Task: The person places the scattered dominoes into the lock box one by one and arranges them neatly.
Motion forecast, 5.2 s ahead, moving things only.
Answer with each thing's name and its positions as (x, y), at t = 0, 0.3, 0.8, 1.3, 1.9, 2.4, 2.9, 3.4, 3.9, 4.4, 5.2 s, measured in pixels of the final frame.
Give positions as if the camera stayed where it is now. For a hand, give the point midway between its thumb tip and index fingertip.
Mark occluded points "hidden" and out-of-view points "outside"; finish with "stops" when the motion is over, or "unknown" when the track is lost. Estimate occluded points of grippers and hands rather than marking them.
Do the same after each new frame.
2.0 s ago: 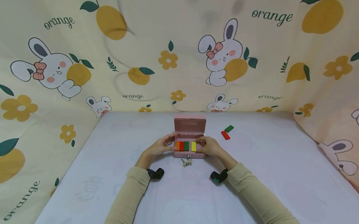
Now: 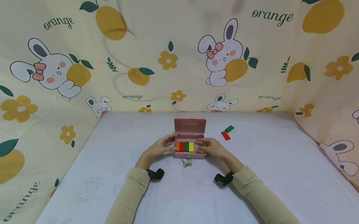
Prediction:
right hand: (199, 144) (202, 144) (208, 143) (213, 142) (221, 139) (224, 138) (226, 137) (228, 135) stops

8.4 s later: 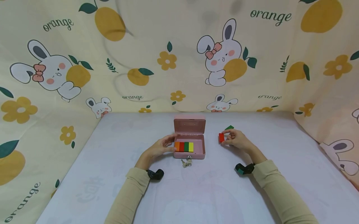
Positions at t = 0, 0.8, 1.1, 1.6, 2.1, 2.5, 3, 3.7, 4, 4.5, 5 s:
red domino: (222, 138) (219, 138) (218, 138) (215, 139) (214, 140) (213, 140) (212, 141) (209, 141) (207, 142) (204, 143) (202, 143)
right hand: (225, 138) (223, 139) (222, 139) (220, 140) (218, 141) (217, 141) (216, 142) (213, 142) (211, 143) (208, 143) (205, 143)

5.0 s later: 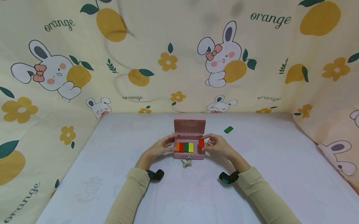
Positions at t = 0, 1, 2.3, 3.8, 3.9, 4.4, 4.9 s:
red domino: (201, 143) (198, 145) (196, 147) stops
right hand: (205, 144) (201, 145) (199, 147) (198, 146) (199, 146) (203, 142) (208, 141)

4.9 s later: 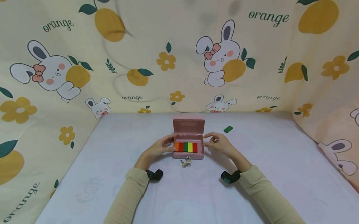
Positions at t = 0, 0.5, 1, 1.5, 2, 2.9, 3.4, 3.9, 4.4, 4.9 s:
right hand: (207, 141) (213, 138) (219, 134) (224, 131) (229, 129) (232, 128) stops

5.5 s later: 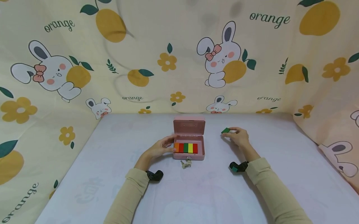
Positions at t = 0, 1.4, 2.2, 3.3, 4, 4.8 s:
green domino: (226, 131) (217, 133) (214, 136) (209, 139) (205, 141) (202, 143)
right hand: (229, 132) (221, 134) (218, 137) (212, 139) (209, 142) (206, 143)

